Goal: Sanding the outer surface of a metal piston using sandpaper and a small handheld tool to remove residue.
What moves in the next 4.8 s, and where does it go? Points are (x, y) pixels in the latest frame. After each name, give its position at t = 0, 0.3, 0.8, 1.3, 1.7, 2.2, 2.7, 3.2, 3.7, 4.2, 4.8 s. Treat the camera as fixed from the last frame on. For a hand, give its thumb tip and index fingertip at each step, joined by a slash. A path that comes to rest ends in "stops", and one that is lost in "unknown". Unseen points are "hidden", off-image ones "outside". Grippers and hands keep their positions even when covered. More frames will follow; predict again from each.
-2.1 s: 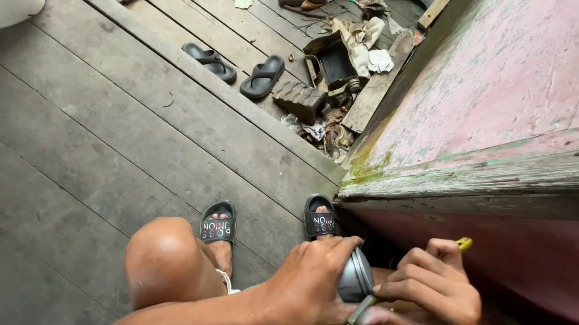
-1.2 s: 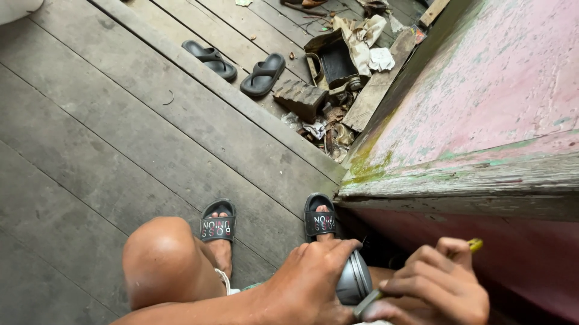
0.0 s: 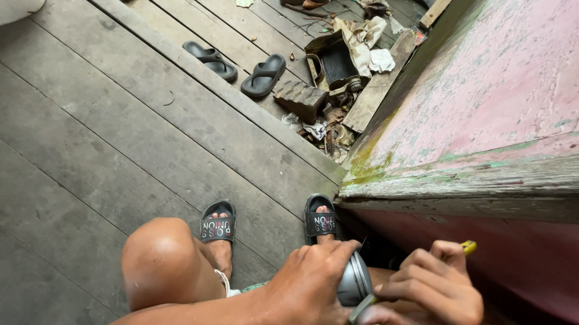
yellow-handled tool with sandpaper: (412, 282) (422, 268) (417, 272) (410, 286) (416, 285) (418, 288) (422, 283) (419, 279) (426, 271) (414, 287) (426, 284)
left hand: (353, 305)/(354, 243) (354, 307)/(354, 244) (355, 302)/(355, 238) (353, 307)/(357, 245) (360, 324)/(363, 267) (379, 314)/(362, 298) (378, 298)/(366, 283) (379, 280)/(366, 286) (376, 288)/(365, 284) (376, 282)/(364, 284) (382, 288)/(363, 292)
right hand: (360, 314)/(379, 295) (374, 295)/(390, 279) (364, 299)/(383, 281) (373, 316)/(382, 298) (387, 316)/(394, 298) (386, 312)/(396, 308) (391, 319)/(399, 301) (368, 318)/(391, 296) (382, 302)/(400, 286) (372, 319)/(387, 299) (381, 317)/(401, 298)

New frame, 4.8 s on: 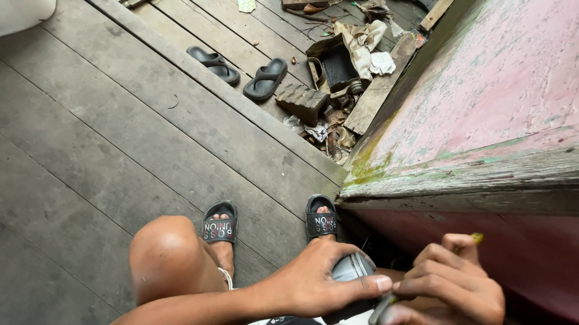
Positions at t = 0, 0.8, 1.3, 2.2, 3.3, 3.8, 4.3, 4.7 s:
grey metal piston: (352, 274) (348, 281) (351, 276) (344, 272) (337, 284) (331, 289) (328, 283) (328, 281)
yellow-handled tool with sandpaper: (424, 280) (425, 282) (424, 282) (429, 267) (419, 280) (413, 280) (462, 237) (441, 244)
left hand: (380, 284)/(363, 289) (377, 302)/(362, 284) (384, 294)/(357, 288) (375, 286)/(354, 272) (363, 303)/(347, 288) (358, 306)/(338, 306) (346, 292)/(336, 290) (341, 289)/(337, 281)
right hand: (380, 313)/(399, 294) (388, 312)/(398, 288) (402, 308)/(393, 292) (381, 297)/(398, 278) (360, 317)/(384, 297) (395, 294)/(393, 276) (451, 238)/(446, 248) (442, 250)/(439, 253)

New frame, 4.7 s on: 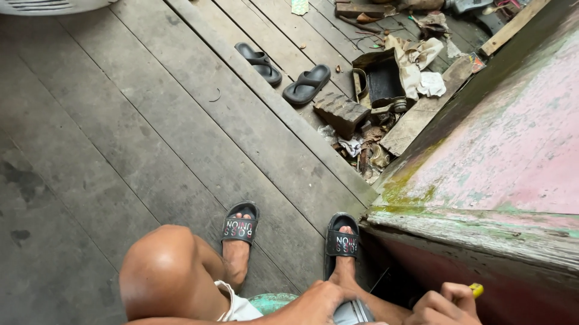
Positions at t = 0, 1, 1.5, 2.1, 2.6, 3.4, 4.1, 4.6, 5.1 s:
grey metal piston: (352, 313) (358, 324) outside outside outside outside outside outside outside
yellow-handled tool with sandpaper: (475, 291) outside outside outside outside outside outside outside outside
left hand: outside/(361, 314) outside outside outside outside outside outside stops
right hand: (474, 297)/(470, 300) outside outside outside (386, 313)/outside outside outside outside outside

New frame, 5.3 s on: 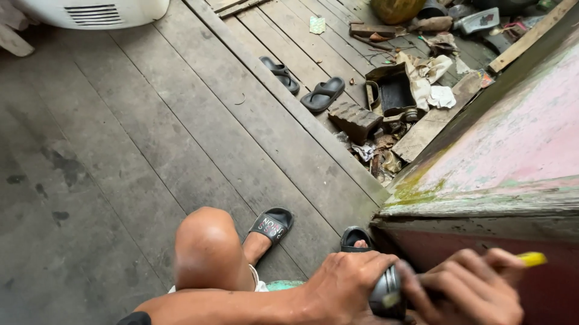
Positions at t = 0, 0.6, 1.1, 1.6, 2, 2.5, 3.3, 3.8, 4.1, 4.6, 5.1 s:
grey metal piston: (386, 292) (390, 298) (391, 283) (389, 279) (381, 279) (385, 281) (370, 250) (362, 254) (362, 250) (362, 241) (353, 236)
yellow-handled tool with sandpaper: (463, 280) (463, 278) (471, 281) (471, 268) (449, 280) (454, 260) (460, 256) (428, 257) (436, 252) (432, 251) (418, 233)
left hand: (388, 312)/(394, 261) (400, 315)/(400, 264) (407, 303)/(400, 254) (407, 303)/(396, 266) (393, 300)/(391, 256) outside/(395, 286) (381, 285)/(386, 239) (376, 288)/(367, 245) (370, 279)/(370, 232) (362, 266)/(377, 208) (356, 264)/(364, 204)
right hand: (403, 264)/(412, 294) (411, 254)/(423, 282) (417, 254)/(427, 281) (415, 248)/(426, 276) (391, 264)/(408, 282) (396, 280)/(416, 262) (399, 274)/(412, 263) (382, 278)/(398, 265) (389, 266)/(407, 257) (377, 265)/(400, 258) (369, 250)/(394, 242)

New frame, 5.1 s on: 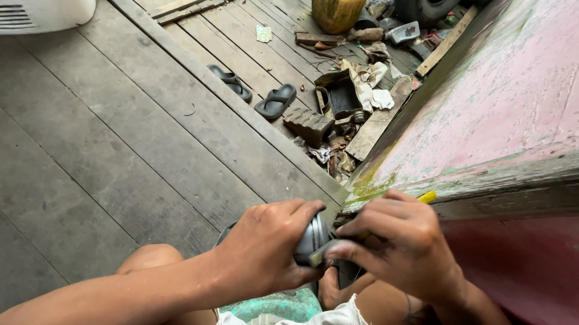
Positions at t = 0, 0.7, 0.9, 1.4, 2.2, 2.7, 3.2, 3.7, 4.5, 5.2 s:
grey metal piston: (311, 239) (314, 243) (312, 240) (316, 241) (323, 242) (328, 251) (329, 254) (320, 255) (318, 225) (318, 216)
yellow-handled tool with sandpaper: (371, 228) (365, 230) (381, 222) (387, 230) (395, 222) (376, 235) (381, 243) (389, 233) (384, 215) (389, 217)
left hand: (317, 267)/(319, 206) (321, 268)/(323, 213) (316, 267)/(320, 208) (320, 265)/(323, 210) (330, 269)/(332, 222) (329, 274)/(331, 234) (328, 284)/(324, 244) (321, 279)/(316, 246) (334, 261)/(327, 219) (327, 248)/(337, 210)
right hand: (328, 252)/(350, 240) (325, 252)/(346, 242) (337, 240)/(356, 233) (340, 249)/(360, 242) (350, 238)/(370, 230) (346, 237)/(357, 235) (350, 243)/(367, 250) (351, 251)/(364, 234) (354, 225)/(359, 210) (369, 231)/(375, 212)

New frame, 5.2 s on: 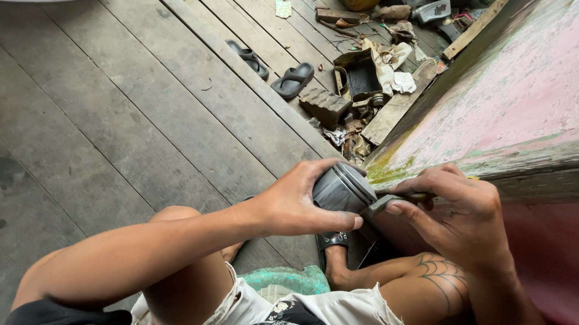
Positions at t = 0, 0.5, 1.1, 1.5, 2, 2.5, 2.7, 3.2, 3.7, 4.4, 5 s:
grey metal piston: (341, 191) (346, 187) (335, 185) (325, 171) (339, 165) (337, 171) (352, 201) (348, 212) (350, 214) (354, 220) (355, 213)
yellow-handled tool with sandpaper: (414, 197) (413, 199) (398, 198) (394, 199) (386, 201) (426, 208) (437, 206) (419, 226) (425, 218) (409, 237) (422, 222)
left hand: (350, 223)/(360, 187) (354, 223)/(377, 172) (339, 168)/(367, 158) (337, 174)/(352, 133) (367, 188)/(355, 120) (370, 196)/(358, 144) (373, 239)/(378, 175) (349, 232)/(368, 178) (344, 228)/(365, 177) (347, 224)/(366, 181) (351, 229)/(370, 175)
right hand: (391, 210)/(400, 191) (388, 206)/(390, 201) (375, 202)/(380, 192) (369, 200)/(381, 189) (366, 191)/(370, 190) (402, 198)/(405, 193) (408, 203)/(421, 207) (371, 236)/(388, 221) (373, 230)/(394, 221) (363, 248)/(383, 240) (365, 239)/(394, 229)

